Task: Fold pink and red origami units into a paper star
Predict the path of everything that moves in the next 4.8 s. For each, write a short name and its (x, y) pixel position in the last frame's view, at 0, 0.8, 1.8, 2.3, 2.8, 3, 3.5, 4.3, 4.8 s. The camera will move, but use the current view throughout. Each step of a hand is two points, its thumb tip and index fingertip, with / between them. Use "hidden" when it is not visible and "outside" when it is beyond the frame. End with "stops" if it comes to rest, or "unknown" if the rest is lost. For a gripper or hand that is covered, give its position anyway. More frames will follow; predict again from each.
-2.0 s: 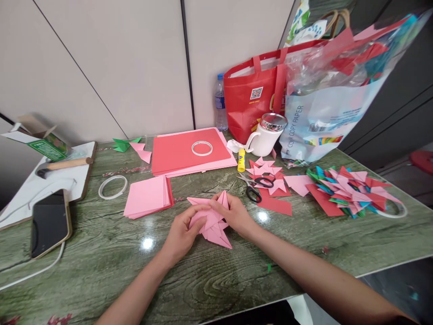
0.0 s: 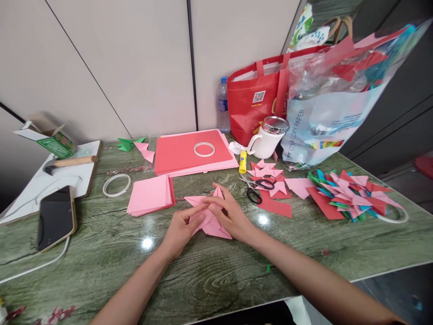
pink origami star assembly: (210, 215) (202, 202) (209, 213) (209, 214) (209, 214) (209, 214) (210, 216) (210, 219) (211, 220)
left hand: (207, 214)/(209, 203) (192, 200)/(201, 194) (202, 213)/(207, 208) (202, 214)/(207, 211) (202, 214)/(206, 212) (202, 213)/(205, 211) (203, 215)/(207, 214) (205, 216)/(208, 215) (206, 216)/(209, 208)
right hand: (211, 206)/(203, 200) (223, 192)/(219, 191) (214, 197)/(215, 203) (215, 199)/(216, 203) (216, 197)/(217, 203) (218, 196)/(218, 202) (217, 196)/(217, 202) (215, 200)/(216, 200) (213, 204)/(215, 196)

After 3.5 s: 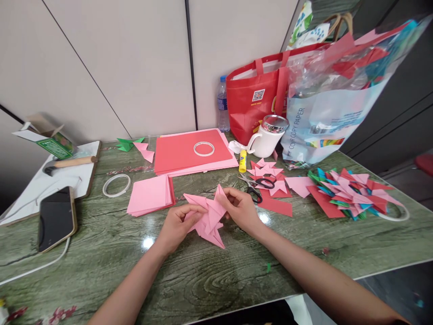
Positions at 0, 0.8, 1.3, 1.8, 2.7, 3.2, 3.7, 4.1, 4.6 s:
right hand: (217, 196)/(217, 202) (215, 200)/(216, 199) (213, 204)/(215, 196) (215, 201)/(215, 196) (215, 200)/(217, 194) (212, 202)/(215, 197) stops

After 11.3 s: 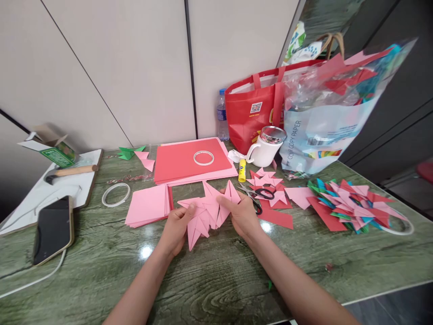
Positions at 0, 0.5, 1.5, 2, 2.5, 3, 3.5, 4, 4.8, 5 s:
left hand: (199, 206)/(198, 219) (200, 206)/(199, 219) (202, 206)/(203, 215) (205, 212)/(202, 212) (202, 208)/(200, 210) (201, 210)/(197, 212) (200, 208)/(197, 212) (200, 208)/(198, 214) (207, 212)/(206, 213) (206, 211)/(205, 213)
right hand: (218, 197)/(221, 192) (217, 198)/(220, 194) (213, 201)/(216, 197) (212, 202)/(215, 198) (213, 199)/(212, 198) (212, 203)/(213, 195) (212, 206)/(210, 195) (210, 205)/(211, 199) (212, 206)/(215, 200) (213, 206)/(215, 198)

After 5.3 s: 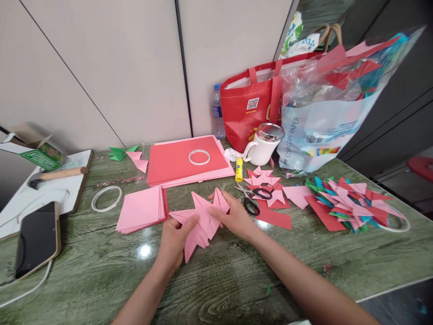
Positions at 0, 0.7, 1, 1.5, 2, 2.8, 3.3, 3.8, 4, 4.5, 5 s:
pink origami star assembly: (201, 220) (201, 221) (201, 220) (201, 219) (202, 220) (202, 219) (203, 219) (204, 217) (213, 205) stops
pink folded origami unit: hidden hidden hidden hidden hidden hidden hidden hidden (195, 239) (201, 247) (201, 247)
left hand: (202, 216)/(201, 216) (202, 217)/(200, 218) (202, 216)/(200, 217) (203, 216)/(201, 217) (203, 217)/(202, 217) (204, 218)/(202, 219) (203, 216)/(202, 219) (199, 212)/(201, 213) (197, 211)/(198, 215) (182, 206)/(183, 224) (193, 210)/(192, 217)
right hand: (209, 210)/(210, 201) (209, 211)/(209, 202) (207, 211)/(210, 201) (209, 208)/(215, 193) (210, 206)/(211, 204) (207, 211)/(208, 207) (207, 210)/(207, 205) (210, 207)/(210, 201) (212, 204)/(213, 198) stops

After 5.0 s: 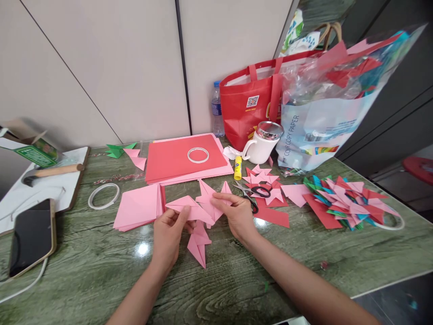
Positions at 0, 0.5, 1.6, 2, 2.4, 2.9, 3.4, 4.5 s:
left hand: (192, 208)/(191, 215) (195, 212)/(193, 215) (192, 207)/(192, 209) (192, 207)/(191, 207) (199, 211)/(195, 210) (197, 211)/(175, 191) (199, 212)/(187, 199) (198, 212)/(189, 197)

